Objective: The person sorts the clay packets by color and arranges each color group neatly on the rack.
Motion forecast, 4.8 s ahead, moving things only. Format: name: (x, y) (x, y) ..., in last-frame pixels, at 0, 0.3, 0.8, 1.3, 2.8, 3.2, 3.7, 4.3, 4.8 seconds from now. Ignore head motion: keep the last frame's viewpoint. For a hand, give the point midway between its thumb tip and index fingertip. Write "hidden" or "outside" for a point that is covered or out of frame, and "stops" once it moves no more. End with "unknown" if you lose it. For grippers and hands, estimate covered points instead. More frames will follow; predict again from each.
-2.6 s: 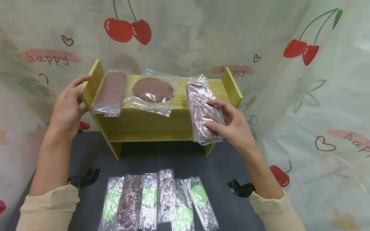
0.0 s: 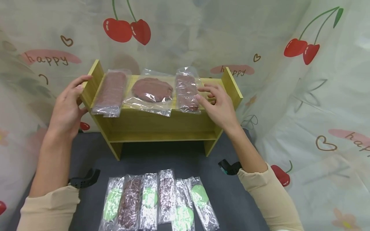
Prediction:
right hand: (197, 94) (202, 100) (208, 115) (209, 135) (189, 174) (183, 179) (178, 183) (173, 186) (169, 189)

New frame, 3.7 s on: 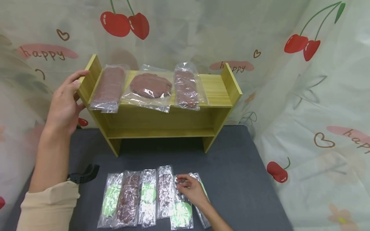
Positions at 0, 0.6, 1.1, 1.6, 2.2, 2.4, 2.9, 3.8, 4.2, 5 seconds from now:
short brown clay packet: (166, 191) (166, 191) (164, 191) (164, 190) (171, 187) (174, 185) (181, 180) (191, 170) (194, 165) (208, 134)
right hand: (177, 179) (172, 182) (168, 185) (167, 187) (174, 183) (178, 181) (186, 178) (197, 168) (200, 163) (214, 132)

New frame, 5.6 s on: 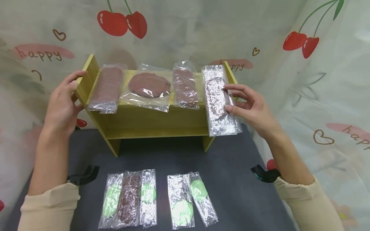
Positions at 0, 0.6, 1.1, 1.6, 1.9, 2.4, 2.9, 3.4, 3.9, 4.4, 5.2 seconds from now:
short brown clay packet: (219, 100) (211, 87) (206, 85) stops
left hand: (88, 78) (88, 78) (87, 78) (87, 78) (87, 78) (87, 79) (86, 78) (81, 81) (80, 95) (76, 112) (99, 146)
right hand: (223, 99) (216, 85) (212, 81) (212, 83) (213, 84) (215, 83) (225, 81) (231, 80) (231, 81) (232, 82) (232, 85)

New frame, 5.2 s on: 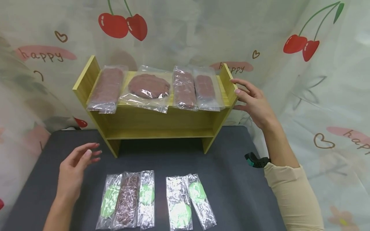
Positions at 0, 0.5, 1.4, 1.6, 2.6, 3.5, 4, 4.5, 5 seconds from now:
wide brown clay packet: (128, 200) (128, 200) (128, 200) (128, 200) (130, 201) (132, 201) (134, 197) (137, 193) (136, 183)
left hand: (98, 146) (107, 166) (114, 190) (115, 194) (123, 199) (132, 204) (133, 201) (134, 197) (133, 190)

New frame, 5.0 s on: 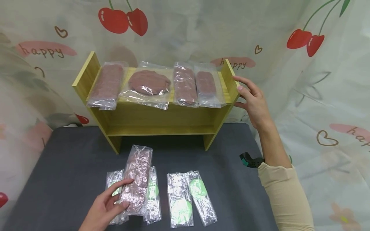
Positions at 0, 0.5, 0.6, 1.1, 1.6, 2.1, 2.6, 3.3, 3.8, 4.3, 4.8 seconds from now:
wide brown clay packet: (136, 180) (135, 175) (135, 174) (135, 167) (132, 162) (132, 148) (136, 112) (150, 90) (159, 78) (164, 76) (165, 78)
left hand: (133, 186) (135, 183) (134, 182) (133, 177) (128, 174) (127, 162) (132, 128) (150, 103) (162, 87) (169, 84) (172, 85)

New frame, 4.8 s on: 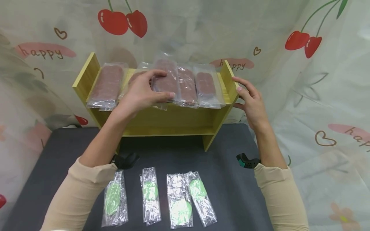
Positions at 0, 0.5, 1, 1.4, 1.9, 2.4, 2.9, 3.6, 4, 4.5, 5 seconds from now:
left hand: (172, 86) (170, 85) (165, 84) (155, 86) (141, 101) (125, 127) (117, 148) (105, 173) (103, 186) (106, 194) (113, 201)

